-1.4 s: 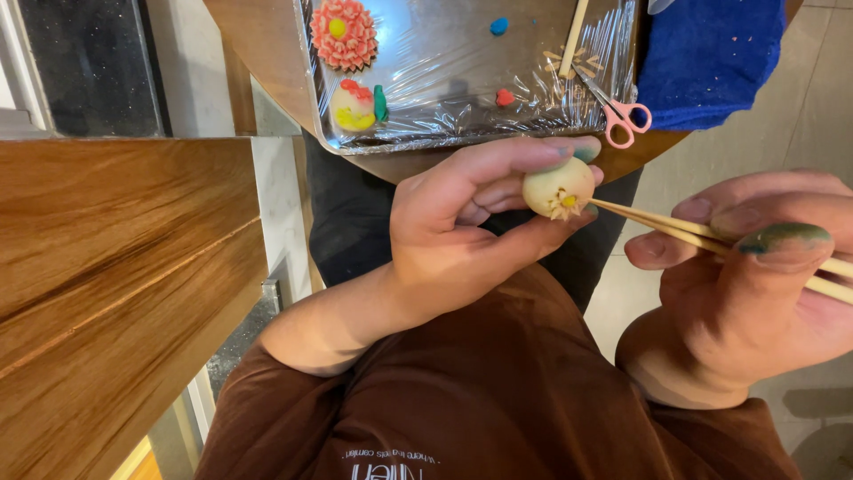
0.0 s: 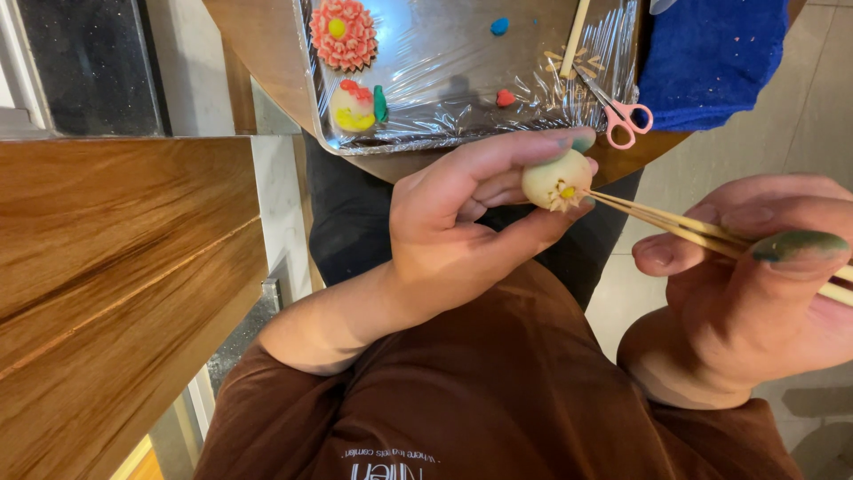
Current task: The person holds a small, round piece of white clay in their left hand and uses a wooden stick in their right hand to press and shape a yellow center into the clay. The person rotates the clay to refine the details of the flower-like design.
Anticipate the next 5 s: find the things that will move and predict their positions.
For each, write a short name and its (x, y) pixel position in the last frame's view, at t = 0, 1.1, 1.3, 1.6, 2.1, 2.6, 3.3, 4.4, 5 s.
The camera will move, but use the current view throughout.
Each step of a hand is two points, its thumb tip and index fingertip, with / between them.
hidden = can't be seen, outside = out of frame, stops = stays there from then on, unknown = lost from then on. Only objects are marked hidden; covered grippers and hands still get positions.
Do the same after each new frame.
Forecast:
white clay ball with yellow flower center: (557, 180) (562, 176) (557, 169) (562, 166) (564, 168) (565, 168) (564, 168) (549, 156) (595, 296)
pair of pointed wooden chopsticks: (722, 240) (729, 235) (727, 242) (726, 242) (723, 241) (721, 238) (720, 236) (727, 224) (662, 228)
left hand: (577, 215)/(556, 148) (586, 216)/(577, 130) (582, 206)/(567, 123) (584, 201)/(570, 119) (585, 201)/(573, 122) (584, 203)/(574, 120) (585, 205)/(571, 123) (574, 189)/(553, 114) (615, 328)/(625, 247)
right hand: (730, 207)/(749, 230) (771, 204)/(753, 236) (834, 254)/(752, 239) (802, 257)/(744, 231) (790, 250)/(738, 225) (793, 251)/(739, 225) (788, 249)/(740, 222) (812, 235)/(755, 217) (577, 214)/(540, 202)

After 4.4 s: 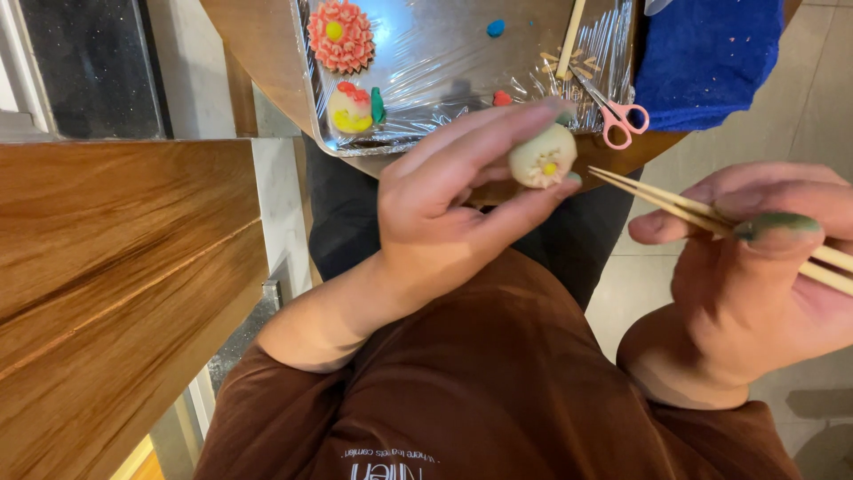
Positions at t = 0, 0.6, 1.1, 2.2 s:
white clay ball with yellow flower center: (542, 156) (587, 294) (588, 307) (492, 166)
pair of pointed wooden chopsticks: (720, 223) (657, 227) (627, 218) (659, 127)
small pink-handled scissors: (609, 109) (609, 109) (609, 109) (547, 116)
left hand: (568, 188)/(546, 114) (608, 326)/(616, 245) (590, 345)/(616, 267) (527, 203)/(496, 123)
right hand: (802, 233)/(748, 216) (573, 214)/(536, 202) (558, 212)/(565, 217) (558, 109)/(572, 119)

